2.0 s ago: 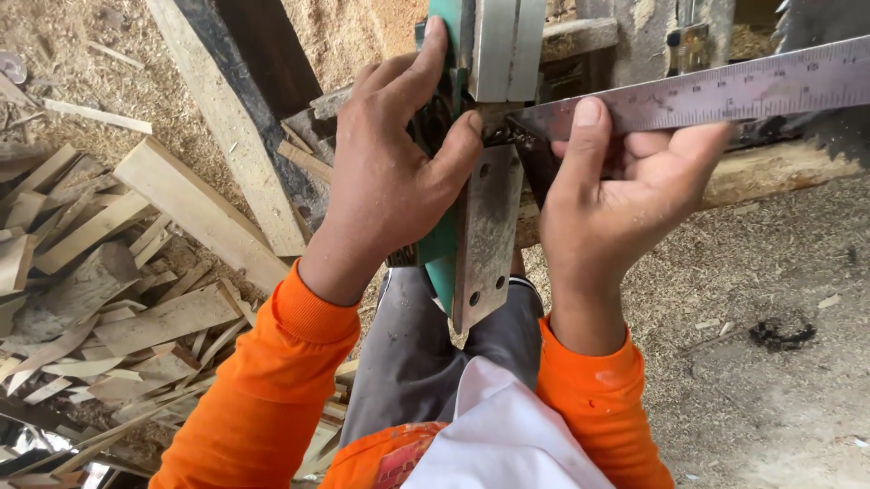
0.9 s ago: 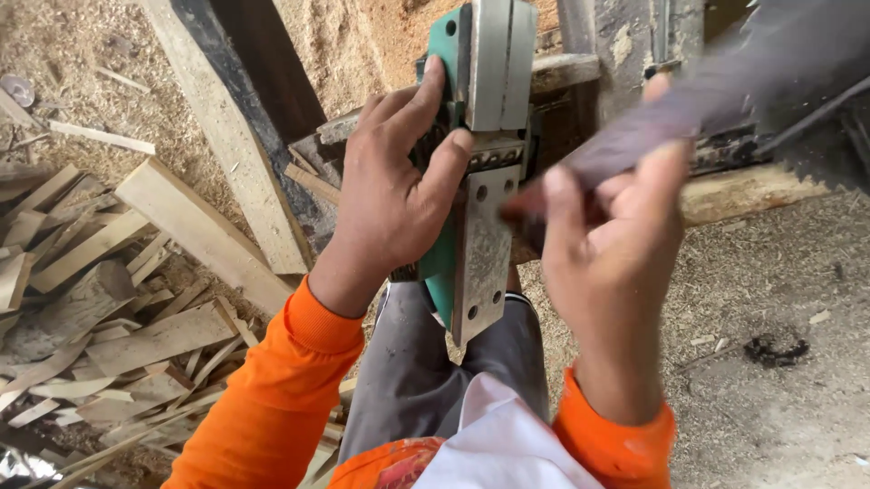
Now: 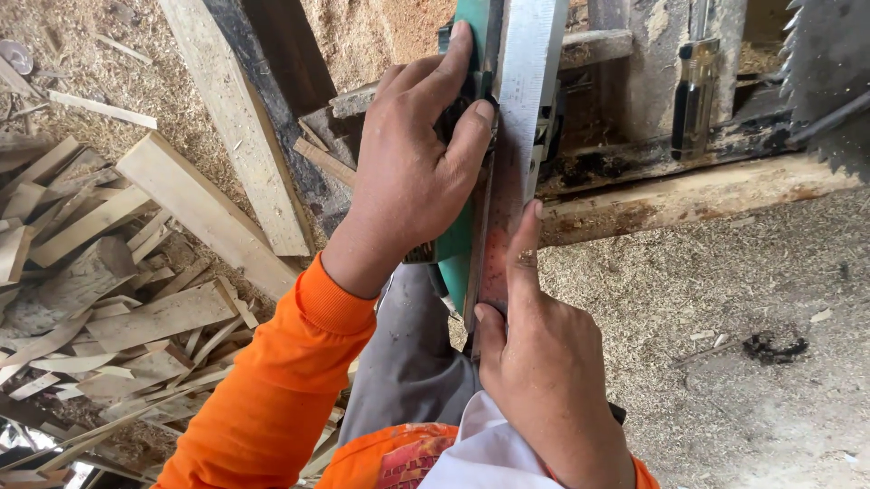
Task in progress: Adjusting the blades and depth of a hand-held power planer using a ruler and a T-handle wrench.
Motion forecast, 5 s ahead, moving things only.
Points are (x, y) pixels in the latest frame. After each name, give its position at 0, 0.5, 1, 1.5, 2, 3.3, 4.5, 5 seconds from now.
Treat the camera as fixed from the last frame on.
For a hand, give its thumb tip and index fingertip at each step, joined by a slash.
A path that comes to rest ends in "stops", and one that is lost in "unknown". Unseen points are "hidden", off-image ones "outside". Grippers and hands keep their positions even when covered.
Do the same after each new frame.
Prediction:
steel try square ruler: (514, 136) (517, 140) (518, 143) (728, 136) (725, 112) (539, 103) (516, 140) (517, 142)
green power planer: (484, 156) (487, 159) (492, 155) (507, 150) (507, 150) (494, 153) stops
left hand: (479, 110)/(461, 25) (478, 128)/(461, 31) (479, 119)/(458, 27) (495, 117)/(468, 26) (497, 114)/(472, 25) (483, 112)/(461, 27) (477, 119)/(460, 28) (483, 128)/(461, 27)
right hand: (482, 314)/(543, 202) (483, 313)/(542, 200) (479, 320)/(541, 211) (646, 139)/(749, 114) (642, 106)/(713, 97) (506, 265)/(576, 143) (483, 311)/(543, 203) (482, 319)/(538, 213)

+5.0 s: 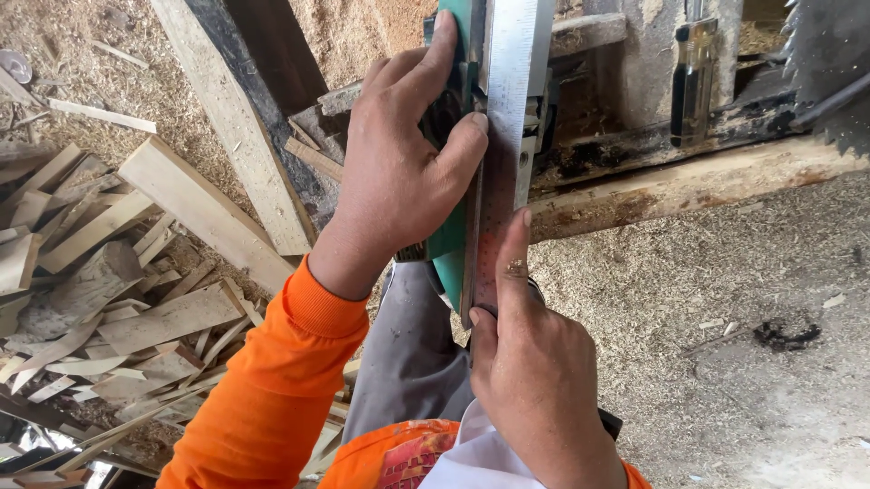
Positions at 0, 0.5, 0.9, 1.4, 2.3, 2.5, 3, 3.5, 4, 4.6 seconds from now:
steel try square ruler: (504, 136) (565, 126) (714, 100) (710, 90) (560, 78) (516, 98) (507, 120) (509, 122) (521, 130) (560, 123)
green power planer: (478, 152) (480, 149) (490, 142) (494, 141) (483, 151) (480, 148) (480, 153) (485, 155) (488, 153) (495, 141)
left hand: (467, 123)/(439, 19) (473, 112)/(441, 17) (478, 112)/(447, 18) (479, 113)/(448, 18) (470, 111)/(443, 18) (467, 108)/(444, 16) (469, 110)/(442, 19) (468, 132)/(446, 21) (476, 118)/(446, 21) (483, 106)/(444, 19)
right hand: (475, 319)/(528, 209) (502, 286)/(568, 199) (635, 101)/(713, 92) (638, 97)/(744, 81) (520, 231)/(617, 111) (495, 271)/(551, 151) (479, 296)/(534, 181) (482, 297)/(540, 181) (485, 305)/(547, 198) (518, 292)/(576, 197)

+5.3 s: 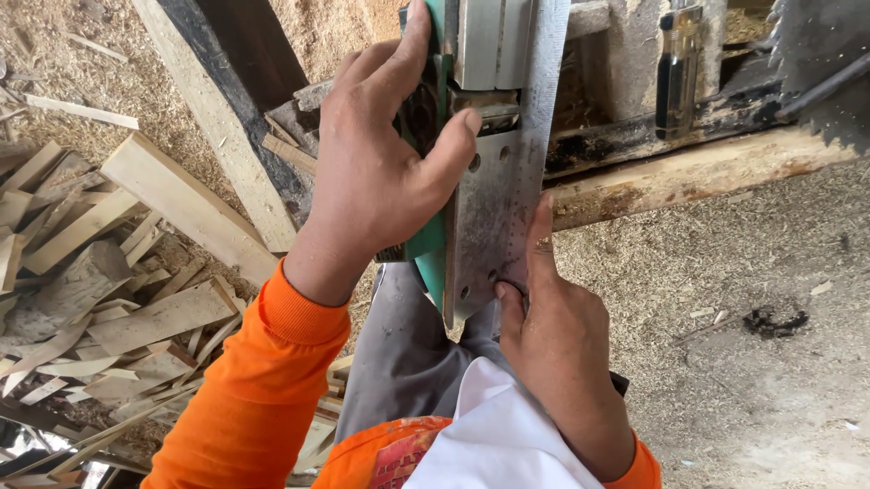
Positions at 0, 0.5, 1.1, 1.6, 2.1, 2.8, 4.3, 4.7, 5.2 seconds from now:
steel try square ruler: (537, 122) (710, 93) (702, 99) (689, 87) (568, 86) (536, 116) (710, 123) (701, 92) (694, 91)
right hand: (503, 289)/(559, 196) (637, 92)/(687, 87) (620, 86)/(692, 68) (603, 92)/(641, 103) (541, 211)/(620, 116) (501, 280)/(551, 184) (640, 127)/(714, 96) (627, 90)/(712, 70) (616, 92)/(692, 71)

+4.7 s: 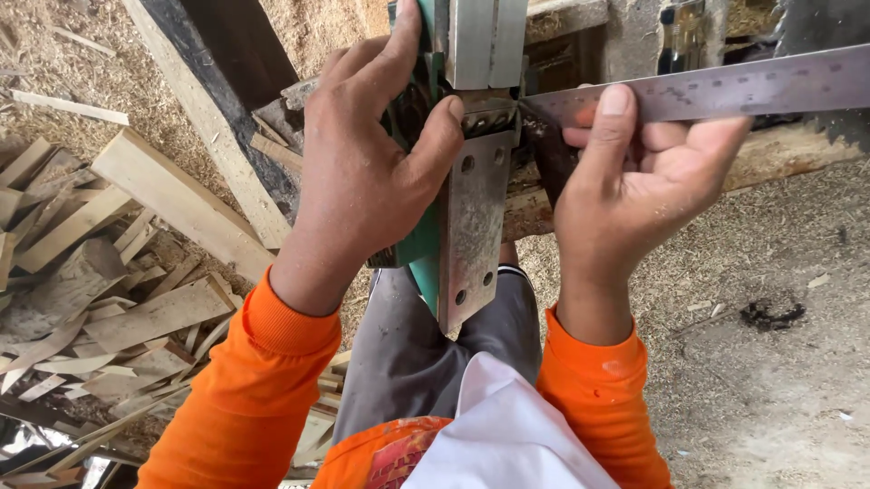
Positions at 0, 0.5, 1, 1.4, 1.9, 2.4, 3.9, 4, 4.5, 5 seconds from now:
steel try square ruler: (696, 94) (689, 94) (714, 110) (531, 97) (526, 110) (526, 117) (524, 129) (525, 129) (526, 131) (693, 168)
green power planer: (464, 143) (460, 144) (462, 147) (452, 149) (448, 151) (452, 150) (455, 150) (454, 149) (454, 148) (462, 147)
left hand: (443, 109)/(403, 14) (446, 112)/(400, 19) (445, 113)/(401, 11) (436, 119)/(394, 18) (434, 116)/(395, 28) (433, 119)/(399, 23) (435, 114)/(398, 26) (433, 113)/(398, 25) (432, 123)/(400, 30) (441, 116)/(409, 28)
right hand: (621, 92)/(707, 71) (610, 94)/(687, 72) (627, 130)/(751, 96) (512, 256)/(557, 143) (501, 270)/(549, 165) (496, 277)/(549, 174) (491, 292)/(543, 199) (493, 292)/(543, 199) (491, 294)/(545, 202) (601, 184)/(648, 156)

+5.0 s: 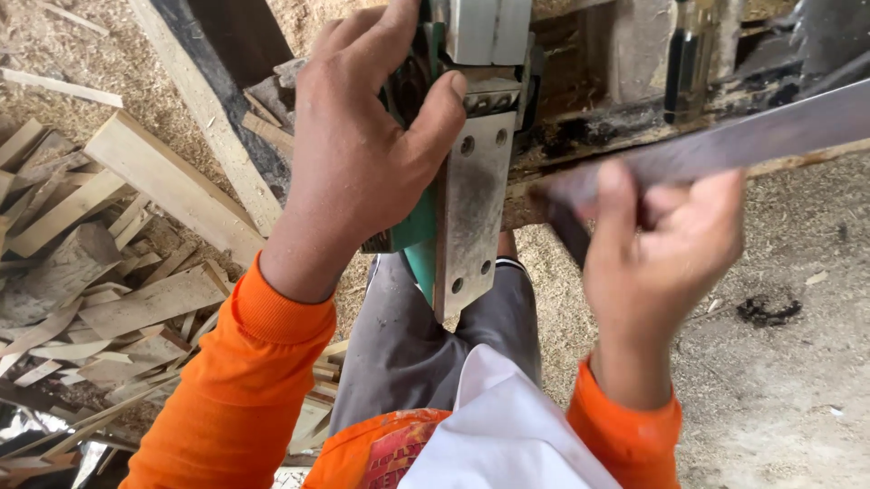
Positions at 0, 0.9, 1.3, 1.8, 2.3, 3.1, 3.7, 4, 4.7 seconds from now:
steel try square ruler: (707, 152) (696, 76) (724, 87) (532, 87) (534, 95) (531, 103) (517, 116) (479, 119) (483, 123)
green power planer: (465, 125) (465, 120) (463, 124) (450, 131) stops
left hand: (443, 91)/outside (444, 82)/outside (443, 90)/outside (440, 90)/outside (434, 101)/outside (436, 95)/outside (432, 76)/outside (425, 73)/outside (438, 93)/outside
right hand: (610, 168)/(660, 139) (616, 73)/(685, 59) (628, 113)/(709, 67) (505, 255)/(556, 140) (504, 260)/(559, 149) (497, 270)/(554, 164) (476, 281)/(541, 169) (453, 298)/(507, 188) (456, 302)/(514, 195)

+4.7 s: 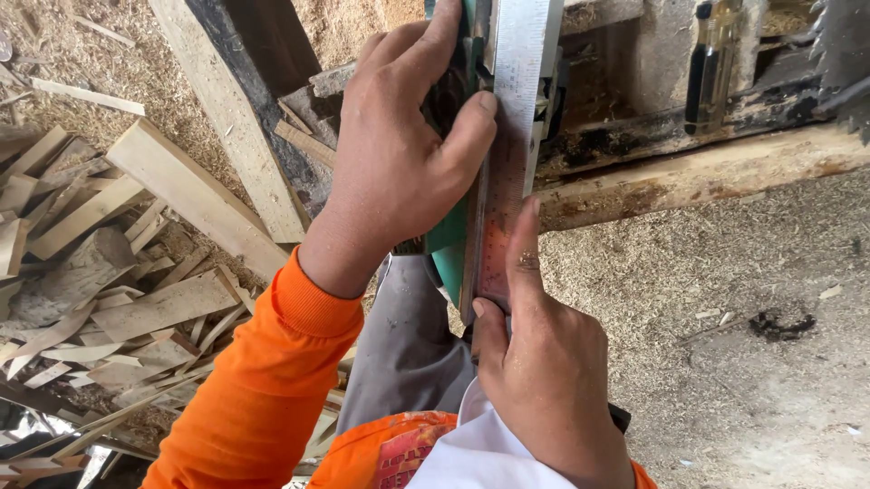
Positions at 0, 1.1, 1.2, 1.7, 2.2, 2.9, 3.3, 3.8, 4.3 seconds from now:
steel try square ruler: (514, 130) (724, 92) (718, 85) (744, 104) (514, 96) (513, 113) (738, 104) (724, 85) (710, 96)
green power planer: (483, 139) (498, 131) (496, 128) (496, 134) (482, 139) (483, 138) (500, 129) (497, 129) (488, 131)
left hand: (474, 101)/(442, 3) (484, 95)/outside (481, 97)/outside (482, 96)/outside (467, 87)/outside (472, 103)/outside (480, 91)/outside (478, 91)/outside (479, 96)/outside
right hand: (482, 305)/(543, 200) (656, 79)/(749, 61) (654, 80)/(748, 62) (656, 133)/(801, 103) (485, 269)/(544, 149) (479, 289)/(540, 179) (683, 119)/(800, 87) (662, 73)/(733, 64) (633, 84)/(730, 72)

